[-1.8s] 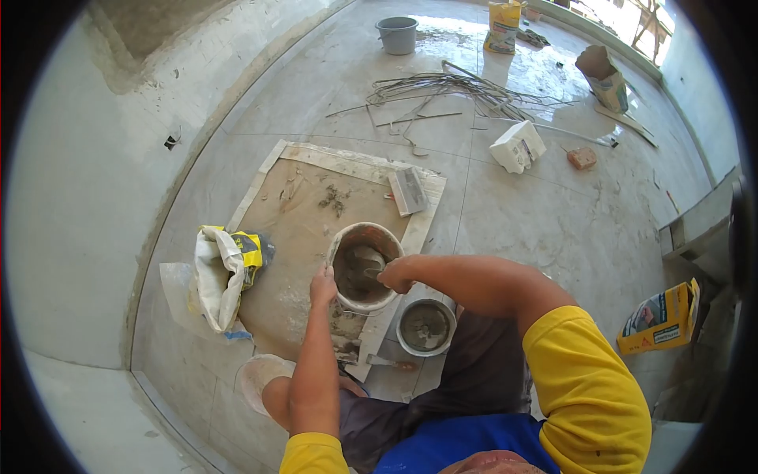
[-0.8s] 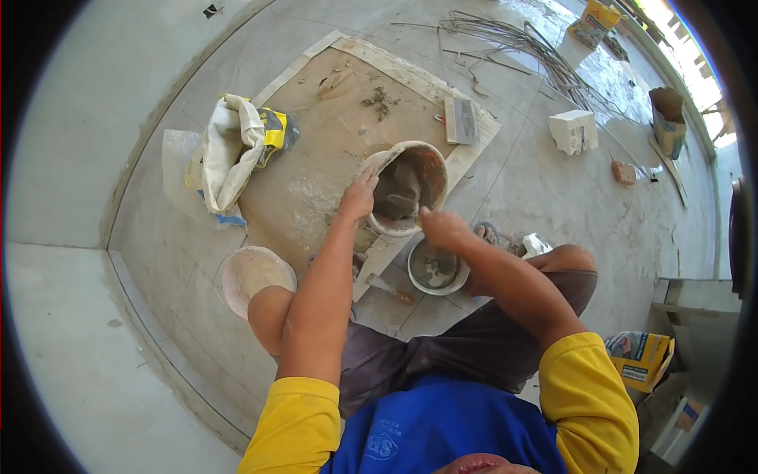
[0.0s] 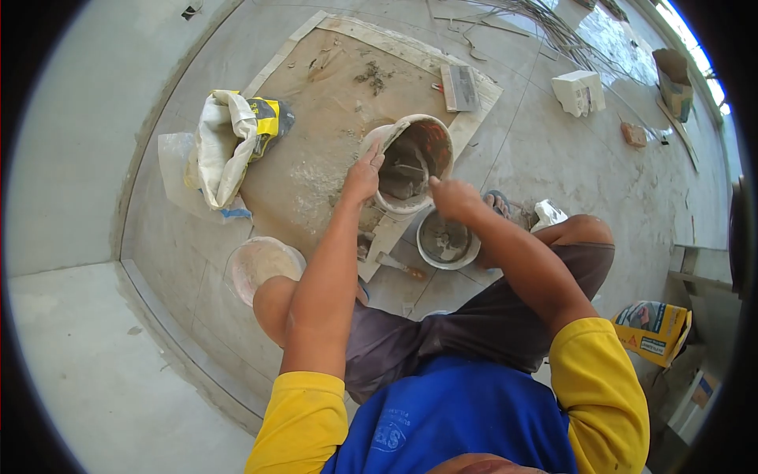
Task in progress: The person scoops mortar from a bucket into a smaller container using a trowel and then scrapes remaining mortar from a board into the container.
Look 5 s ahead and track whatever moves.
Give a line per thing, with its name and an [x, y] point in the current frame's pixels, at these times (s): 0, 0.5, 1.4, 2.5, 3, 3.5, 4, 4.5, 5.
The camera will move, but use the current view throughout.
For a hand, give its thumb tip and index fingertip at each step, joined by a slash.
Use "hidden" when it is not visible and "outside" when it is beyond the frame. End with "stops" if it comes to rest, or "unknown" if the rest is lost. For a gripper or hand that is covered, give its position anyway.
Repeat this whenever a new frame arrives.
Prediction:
wooden-handled mixing trowel: [420, 178] [426, 162] [427, 161] [428, 149] [429, 152] [447, 154] [424, 205] [433, 171] [419, 180]
left hand: [382, 156]/[378, 138] [389, 157]/[383, 140] [396, 158]/[390, 138] [399, 158]/[392, 139] [398, 159]/[391, 140] [397, 159]/[390, 139] [383, 156]/[381, 143] [382, 147]/[373, 140] [383, 150]/[377, 137]
right hand: [443, 190]/[443, 186] [442, 182]/[441, 177] [437, 183]/[440, 174] [437, 177]/[434, 165] [434, 175]/[436, 170] [469, 187]/[465, 184] [430, 225]/[433, 223] [444, 185]/[439, 190] [440, 200]/[433, 185]

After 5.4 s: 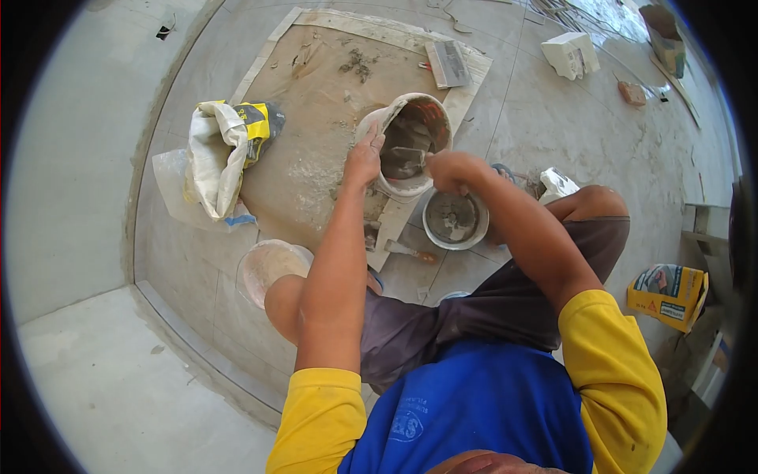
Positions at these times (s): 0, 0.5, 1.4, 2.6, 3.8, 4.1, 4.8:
wooden-handled mixing trowel: [419, 159] [421, 132] [424, 140] [434, 112] [418, 143] [428, 130] [421, 147]
right hand: [443, 180]/[438, 170] [441, 168]/[437, 156] [434, 165]/[434, 157] [455, 137]/[447, 118] [432, 145]/[421, 155] [441, 167]/[439, 155] [446, 173]/[439, 167]

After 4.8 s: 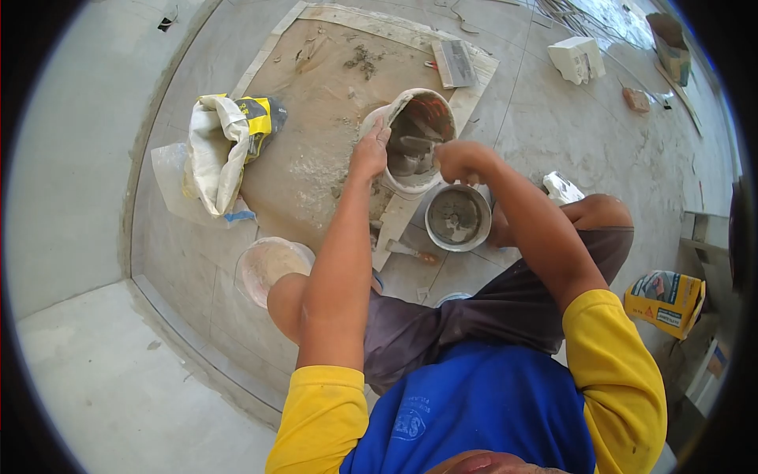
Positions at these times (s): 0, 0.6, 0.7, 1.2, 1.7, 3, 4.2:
wooden-handled mixing trowel: [428, 148] [429, 136] [421, 163] [424, 148] [430, 133] [418, 159] [430, 134]
right hand: [452, 175]/[445, 169] [433, 160]/[435, 151] [429, 180]/[431, 172] [444, 174]/[441, 165] [450, 165]/[445, 147] [427, 159]/[422, 166] [452, 164]/[446, 151]

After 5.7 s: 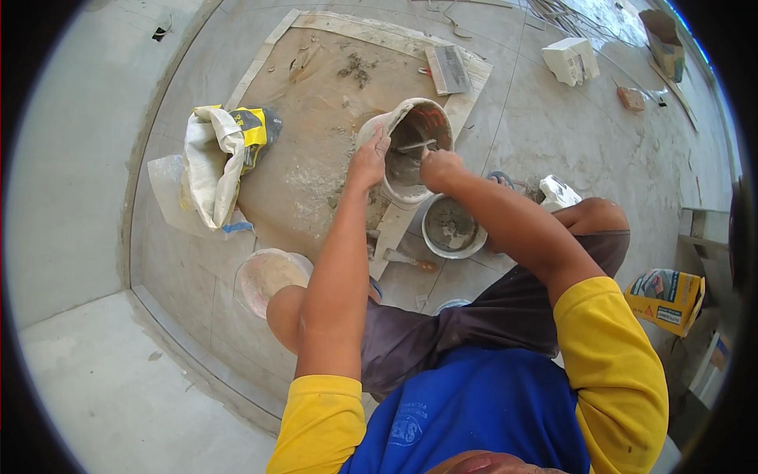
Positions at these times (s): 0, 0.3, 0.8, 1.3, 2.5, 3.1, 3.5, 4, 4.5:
wooden-handled mixing trowel: [423, 147] [437, 126] [435, 189] [431, 152] [426, 135] [425, 156] [429, 154] [448, 170] [411, 156]
left hand: [387, 139]/[380, 127] [385, 137]/[380, 124] [384, 141]/[380, 128] [376, 139]/[371, 128] [384, 137]/[377, 126] [388, 139]/[382, 127] [390, 139]/[383, 126] [379, 143]/[376, 130] [367, 141]/[361, 134]
right hand: [430, 163]/[431, 157] [448, 141]/[448, 133] [438, 194]/[443, 199] [440, 154]/[434, 166] [435, 168]/[436, 157] [451, 185]/[443, 176] [453, 179]/[451, 182] [454, 184]/[457, 187] [426, 155]/[412, 161]

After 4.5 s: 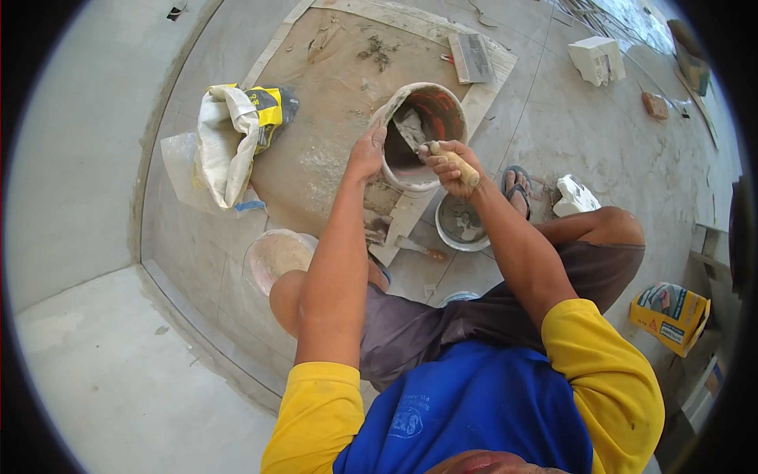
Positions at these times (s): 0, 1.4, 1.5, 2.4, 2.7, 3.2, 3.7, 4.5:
wooden-handled mixing trowel: [428, 146] [439, 142] [445, 116] [425, 155] [429, 131] [438, 162] [442, 154] [445, 135]
left hand: [383, 127]/[378, 119] [396, 126]/[392, 113] [398, 126]/[393, 114] [396, 121]/[391, 111] [398, 122]/[392, 111] [408, 126]/[403, 111] [408, 127]/[402, 111] [361, 115]/[361, 122]
right hand: [443, 146]/[428, 151] [463, 173]/[458, 163] [465, 162]/[462, 150] [437, 171]/[437, 167] [439, 154]/[439, 150] [452, 181]/[451, 178] [456, 172]/[452, 162] [468, 164]/[460, 140]

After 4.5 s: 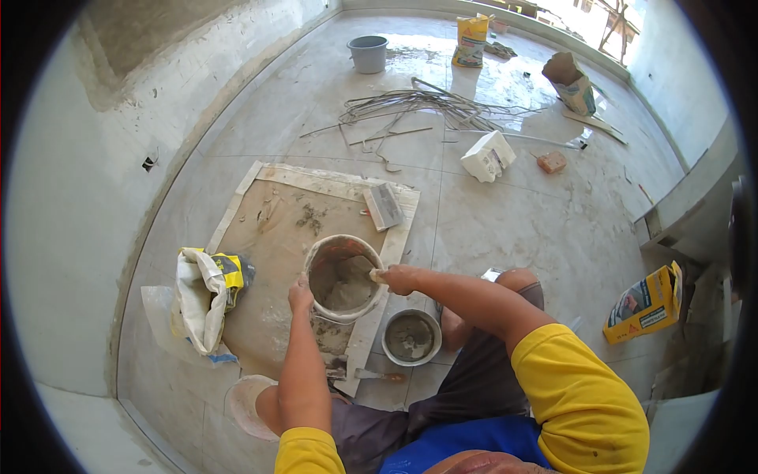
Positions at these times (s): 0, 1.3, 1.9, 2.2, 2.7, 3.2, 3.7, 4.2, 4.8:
mortar-stained white plastic bucket: [343, 278] [338, 275] [325, 274] [292, 289] [299, 280] [282, 293] [269, 319] [270, 319] [275, 319]
wooden-handled mixing trowel: [365, 276] [346, 279] [341, 265] [276, 292] stops
left hand: [303, 274]/[304, 280] [300, 270]/[307, 289] [292, 275]/[296, 299] [259, 298]/[274, 307] [278, 282]/[291, 296] [251, 296]/[263, 306] [242, 318]/[243, 329] [225, 315]/[216, 319] [250, 309]/[247, 309]
right hand: [388, 293]/[379, 277] [408, 300]/[400, 280] [405, 281]/[397, 264] [412, 278]/[408, 264] [409, 283]/[403, 268] [412, 278]/[404, 258] [422, 276]/[415, 255] [411, 281]/[404, 262] [405, 286]/[402, 272]

